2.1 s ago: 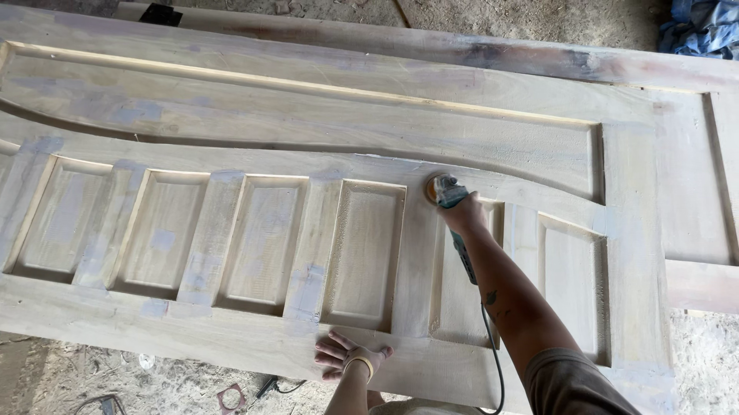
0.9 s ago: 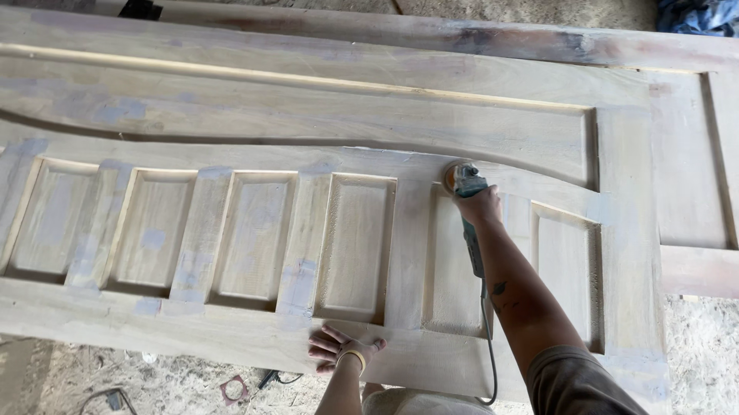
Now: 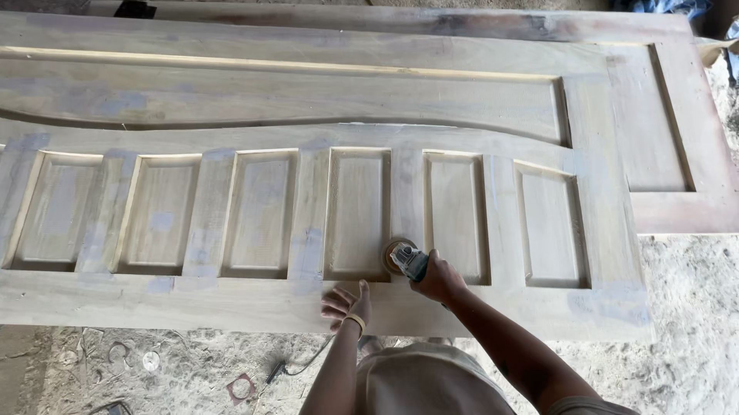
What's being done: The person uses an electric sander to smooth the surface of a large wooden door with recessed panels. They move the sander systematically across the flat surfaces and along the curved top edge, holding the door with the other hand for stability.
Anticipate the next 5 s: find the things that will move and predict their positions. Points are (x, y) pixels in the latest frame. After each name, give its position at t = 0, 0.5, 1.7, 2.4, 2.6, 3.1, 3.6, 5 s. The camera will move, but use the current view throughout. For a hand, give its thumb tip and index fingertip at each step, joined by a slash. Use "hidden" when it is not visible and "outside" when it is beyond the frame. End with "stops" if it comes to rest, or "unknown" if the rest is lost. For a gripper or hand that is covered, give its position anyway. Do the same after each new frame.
teal corded electric sander: (411, 264) (449, 291) (419, 284) (371, 264) (367, 240) (379, 181) (364, 262) (368, 228)
left hand: (367, 285)/(338, 294) (373, 297)/(360, 278) (314, 327)/(298, 305) (333, 306)/(277, 300) (339, 310)/(280, 294) (341, 306)/(283, 288) (325, 288)/(286, 289) (330, 286)/(290, 287)
right hand: (414, 285)/(432, 265) (447, 311)/(470, 297) (417, 308)/(440, 284) (379, 284)/(388, 257) (375, 258)/(383, 228) (379, 196)/(396, 175) (377, 278)/(380, 247) (375, 248)/(387, 220)

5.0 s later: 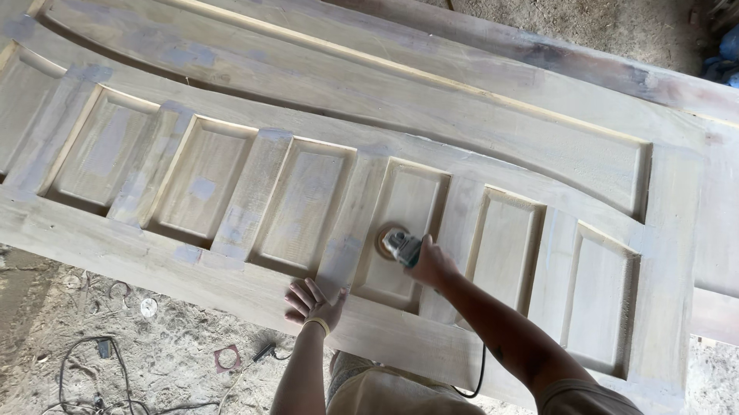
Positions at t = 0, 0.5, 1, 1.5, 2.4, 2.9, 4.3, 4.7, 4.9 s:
teal corded electric sander: (404, 248) (416, 196) (437, 206) (424, 261) (415, 290) (408, 280) (365, 262) (325, 307) (331, 279)
left hand: (346, 290)/(305, 279) (348, 292)/(307, 280) (348, 290)/(307, 279) (347, 293)/(306, 280) (348, 294)/(309, 282) (349, 298)/(311, 287) (268, 319)/(248, 274) (277, 301)/(251, 280) (290, 312)/(255, 289)
right hand: (407, 271)/(426, 244) (412, 213)/(437, 192) (433, 225)/(456, 207) (427, 283)/(444, 261) (419, 315)/(438, 286) (408, 303)/(428, 280) (356, 279)/(383, 265) (334, 329)/(348, 301) (335, 303)/(350, 273)

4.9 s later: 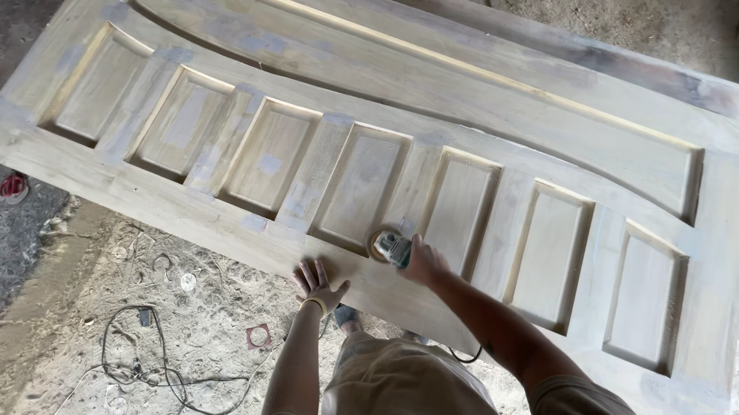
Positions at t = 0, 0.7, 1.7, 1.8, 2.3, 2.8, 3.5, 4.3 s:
teal corded electric sander: (395, 249) (422, 216) (441, 191) (429, 205) (428, 204) (447, 142) (427, 134) (472, 141)
left hand: (349, 282)/(316, 259) (357, 291)/(317, 261) (353, 280)/(318, 261) (352, 275)/(317, 261) (378, 273)/(315, 258) stops
right hand: (399, 272)/(413, 245) (422, 235)/(442, 212) (435, 206)/(464, 191) (428, 227)/(451, 202) (428, 225)/(448, 203) (441, 157)/(470, 145) (419, 149)/(454, 135) (452, 141)/(491, 153)

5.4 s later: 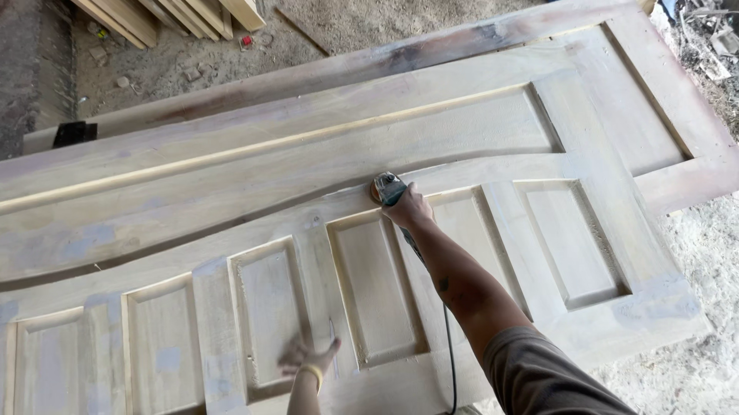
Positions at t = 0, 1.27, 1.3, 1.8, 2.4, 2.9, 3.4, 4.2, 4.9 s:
teal corded electric sander: (391, 193) (463, 174) (459, 174) (376, 189) (339, 204) (391, 194) (429, 191) (350, 206) (397, 195)
left hand: (350, 342)/(297, 337) (357, 317)/(304, 339) stops
right hand: (382, 209)/(409, 190) (447, 184)/(484, 178) (443, 185)/(480, 178) (363, 204)/(396, 190) (330, 222)/(362, 197) (378, 209)/(412, 195) (412, 202)/(451, 197) (344, 224)/(375, 196) (383, 208)/(418, 197)

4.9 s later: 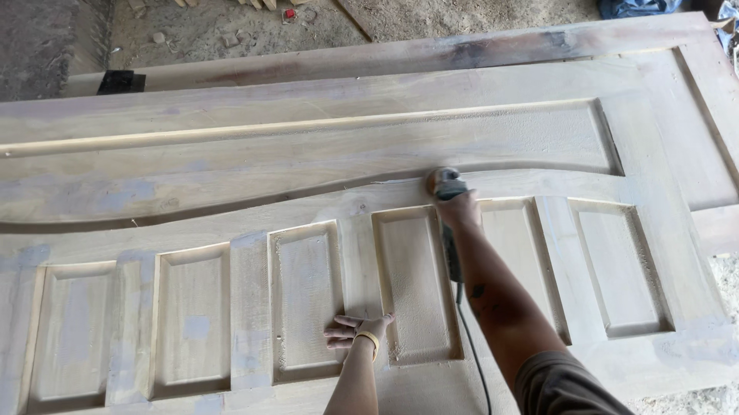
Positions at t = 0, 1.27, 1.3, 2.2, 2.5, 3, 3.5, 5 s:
teal corded electric sander: (449, 188) (402, 194) (391, 197) (462, 182) (490, 182) (562, 182) (446, 183) (549, 196)
right hand: (433, 199)/(469, 193) (394, 211)/(428, 193) (386, 214)/(417, 196) (452, 197)/(483, 186) (478, 197)/(510, 187) (542, 189)/(581, 195) (433, 196)/(467, 187) (529, 205)/(571, 207)

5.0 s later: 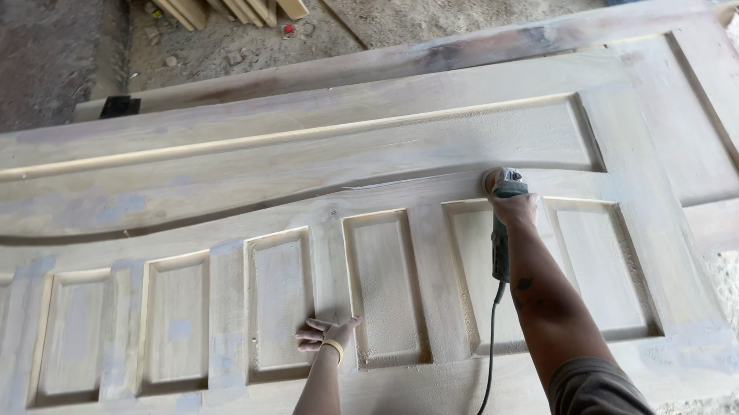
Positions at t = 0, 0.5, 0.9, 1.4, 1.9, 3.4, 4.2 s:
teal corded electric sander: (508, 188) (390, 200) (308, 217) (244, 245) (253, 215) (253, 380) (261, 385)
left hand: (358, 313)/(306, 322) (354, 336)/(343, 327) (243, 404)/(207, 392) (243, 414)/(191, 397) outside/(189, 399) (218, 399)/(193, 390) (217, 398)/(194, 389)
right hand: (488, 198)/(532, 198) (376, 218)/(413, 202) (297, 236)/(334, 213) (242, 265)/(269, 234) (239, 239)/(282, 215) (266, 401)/(271, 358) (270, 407)/(277, 362)

